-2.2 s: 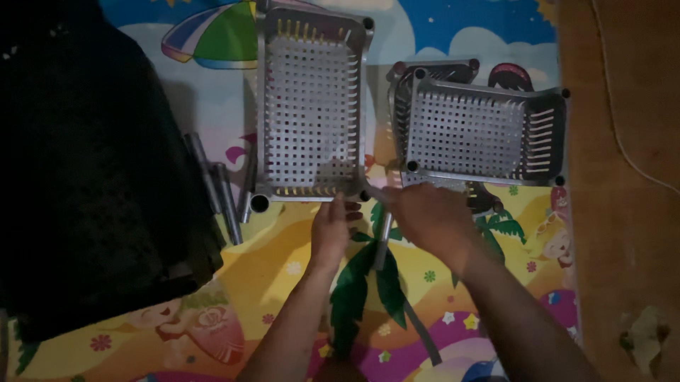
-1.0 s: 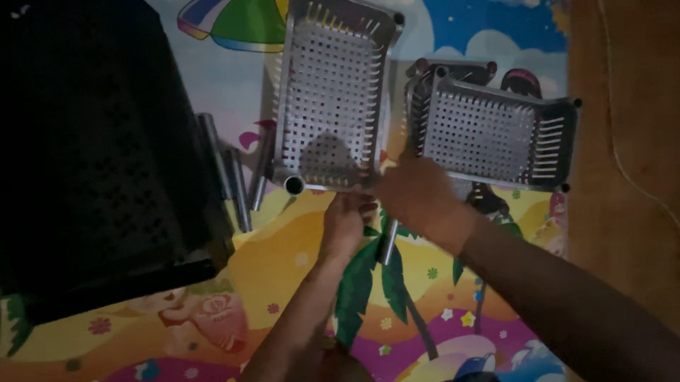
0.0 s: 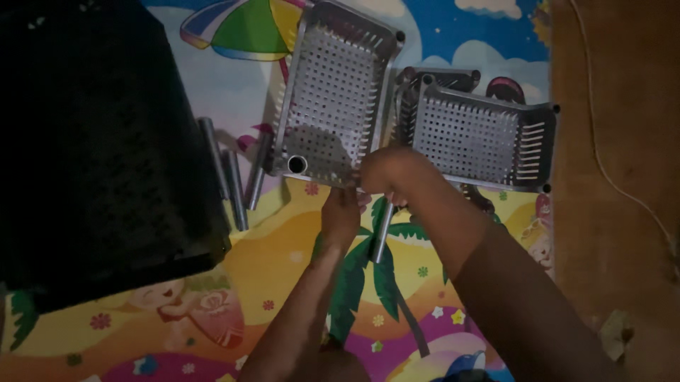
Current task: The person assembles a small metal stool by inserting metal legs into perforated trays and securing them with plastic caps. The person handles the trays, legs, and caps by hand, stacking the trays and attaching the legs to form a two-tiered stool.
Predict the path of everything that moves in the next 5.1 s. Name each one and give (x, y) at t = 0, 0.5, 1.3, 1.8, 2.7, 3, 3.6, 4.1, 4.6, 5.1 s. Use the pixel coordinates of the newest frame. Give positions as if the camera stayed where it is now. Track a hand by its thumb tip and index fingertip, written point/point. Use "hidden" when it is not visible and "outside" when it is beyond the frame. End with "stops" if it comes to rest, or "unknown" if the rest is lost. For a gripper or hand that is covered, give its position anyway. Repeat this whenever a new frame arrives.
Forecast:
gray perforated base tray: (336, 98) (337, 89) (340, 101) (347, 170) (355, 167) (361, 165) (361, 167) (361, 165) (356, 163) (357, 175)
gray perforated tray: (482, 138) (482, 138) (519, 98) (508, 100) stops
gray perforated tray: (439, 140) (439, 140) (490, 133) (485, 126) (476, 126) stops
silver tube leg: (363, 175) (356, 165) (317, 185) (311, 282) (279, 207) stops
silver tube leg: (382, 231) (390, 230) (439, 178) (448, 181) (445, 204) (474, 201) (450, 223) (442, 221) (432, 208) (449, 231)
left hand: (350, 182)/(358, 177) (346, 184)/(333, 175) (304, 178)/(310, 181) (294, 251)/(292, 246) (256, 189)/(256, 186) (280, 229)/(286, 238) (390, 221)/(395, 231) (379, 215)/(393, 218) (375, 213)/(389, 217) (292, 232)/(274, 228)
right hand: (359, 199)/(379, 193) (394, 225)/(405, 221) (428, 170)/(433, 161) (457, 143)/(438, 145) (432, 206)/(430, 206) (465, 210)/(470, 190) (462, 235)/(459, 220) (450, 227)/(448, 228) (446, 220)/(446, 216) (452, 228)/(459, 220)

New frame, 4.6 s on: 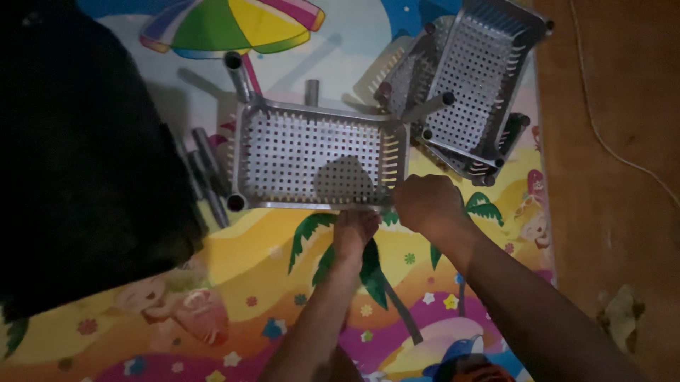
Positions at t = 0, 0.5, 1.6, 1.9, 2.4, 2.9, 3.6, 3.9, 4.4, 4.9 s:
gray perforated base tray: (321, 158) (314, 172) (303, 164) (300, 165) (308, 156) (294, 182) stops
gray perforated tray: (483, 80) (483, 80) (483, 80) (483, 80) (483, 80) (485, 74) (540, 48) (403, 123) (377, 120) (386, 119)
silver tube leg: (237, 203) (237, 203) (237, 203) (237, 203) (237, 203) (237, 203) (237, 203) (237, 203) (225, 211) (218, 213)
silver tube leg: (404, 198) (420, 220) (419, 210) stops
silver tube leg: (311, 93) (311, 93) (272, 53) (187, 138) hidden hidden hidden hidden hidden hidden
left hand: (352, 207)/(367, 210) (261, 234)/(246, 231) (283, 211)/(290, 216) (279, 208)/(282, 211) (281, 207)/(283, 209) (281, 206)/(284, 211) (266, 243)/(267, 242) (209, 265)/(186, 227) (205, 251)/(189, 211) (189, 242)/(178, 211)
right hand: (415, 211)/(417, 207) (414, 221)/(422, 212) (265, 43)/outside (178, 128)/(170, 91) (346, 241)/(341, 235) (481, 138)/(462, 141) (568, 125)/(554, 119) (501, 132)/(489, 117) (464, 112)/(456, 90) (467, 112)/(463, 79)

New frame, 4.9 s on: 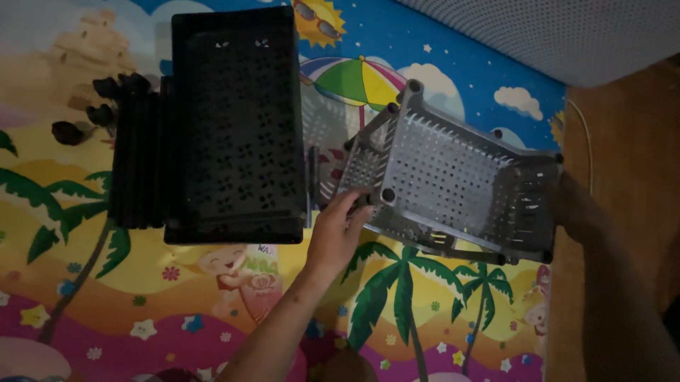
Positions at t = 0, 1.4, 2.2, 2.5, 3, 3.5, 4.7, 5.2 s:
gray perforated tray: (467, 183) (457, 184) (454, 180) (455, 181) (449, 181) (454, 184) (441, 181) (439, 179)
silver tube leg: (361, 203) hidden (343, 202) (343, 202) (343, 202) (343, 202) hidden hidden
left hand: (372, 208)/(368, 186) (371, 166)/(370, 156) (369, 108)/(382, 91) (368, 109)/(380, 98) (368, 112)/(384, 91) (368, 119)/(375, 89) (514, 258)/(535, 251) (512, 261)/(533, 257)
right hand: (544, 190)/(539, 170) (501, 167)/(522, 135) (402, 111)/(401, 96) (407, 113)/(411, 108) (406, 120)/(403, 111) (393, 121)/(397, 94) (467, 248)/(463, 240) (466, 255)/(466, 238)

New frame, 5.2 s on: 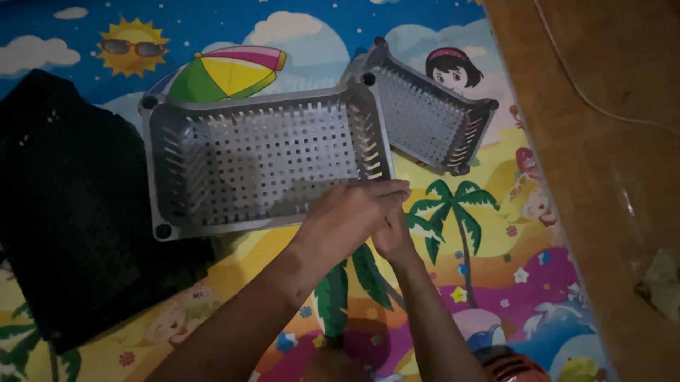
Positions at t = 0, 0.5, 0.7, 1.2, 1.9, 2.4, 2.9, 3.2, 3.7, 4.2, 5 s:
gray perforated tray: (268, 161) (266, 166) (262, 163) (267, 164) (266, 168) (272, 166) (278, 167) (282, 158) (286, 149) (292, 176) (281, 177)
left hand: (375, 217)/(401, 197) (370, 85)/(356, 51) (376, 84)/(368, 63) (377, 86)/(365, 75) (383, 89)/(368, 80) (378, 89)/(364, 88) (312, 157)/(315, 135) (262, 272)/(272, 256) (309, 229)/(312, 220) (337, 164)/(335, 158) (342, 159)/(337, 152)
right hand: (370, 211)/(367, 191) (374, 126)/(377, 94) (363, 116)/(360, 91) (375, 102)/(365, 95) (365, 118)/(355, 108) (394, 96)/(372, 95) (375, 92)/(367, 94) (373, 83)/(367, 83) (368, 73)/(369, 61) (361, 94)/(371, 74) (353, 91)/(365, 89)

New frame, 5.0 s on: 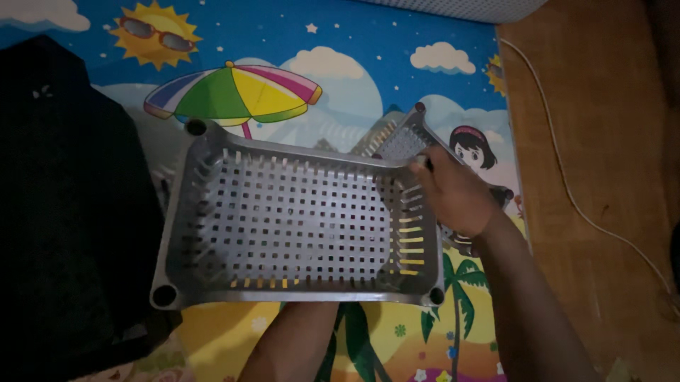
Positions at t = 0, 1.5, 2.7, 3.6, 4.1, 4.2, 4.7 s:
gray perforated base tray: hidden (309, 261) hidden (321, 245) stops
gray perforated tray: (303, 223) (326, 213) (323, 221) (344, 211) stops
bunch of silver tube legs: (198, 283) (198, 283) (198, 283) (192, 264) (189, 254) (188, 251) (218, 206)
left hand: (363, 212)/(358, 203) (200, 175)/(210, 190) (199, 169)/(212, 181) (132, 286)/(126, 263) (139, 354)/(135, 317) (143, 352)/(137, 317) (150, 360)/(152, 312)
right hand: (416, 163)/(423, 161) (439, 223)/(434, 219) (482, 202)/(489, 207) (378, 342)/(384, 308) (188, 271)/(188, 244) (183, 257)/(188, 234) (210, 222)/(221, 216)

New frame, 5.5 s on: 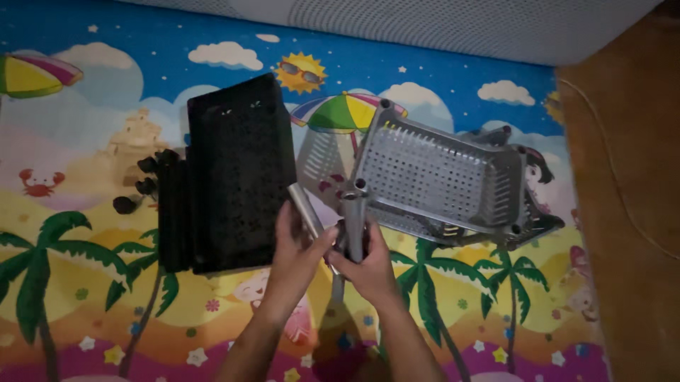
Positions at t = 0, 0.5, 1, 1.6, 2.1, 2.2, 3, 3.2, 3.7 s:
bunch of silver tube legs: (319, 225) (360, 194) (332, 180) (328, 179) (327, 179) (326, 180) (327, 183) (324, 188) (304, 174)
silver tube leg: (355, 225) (382, 211) (449, 134) (394, 71) (387, 80) (387, 83) (385, 93) (385, 95) (378, 78)
left hand: (327, 231)/(298, 198) (374, 200)/(365, 183) (348, 189)/(343, 169) (359, 179)/(338, 178) (358, 182)/(338, 180) (359, 180)/(340, 180) (357, 182)/(339, 174) (357, 187)/(339, 179) (331, 173)/(325, 154)
right hand: (330, 254)/(347, 218) (387, 226)/(393, 188) (440, 140)/(509, 105) (390, 75)/(409, 39) (395, 73)/(404, 54) (393, 78)/(406, 65) (387, 86)/(408, 72) (384, 84)/(401, 58) (345, 224)/(348, 204)

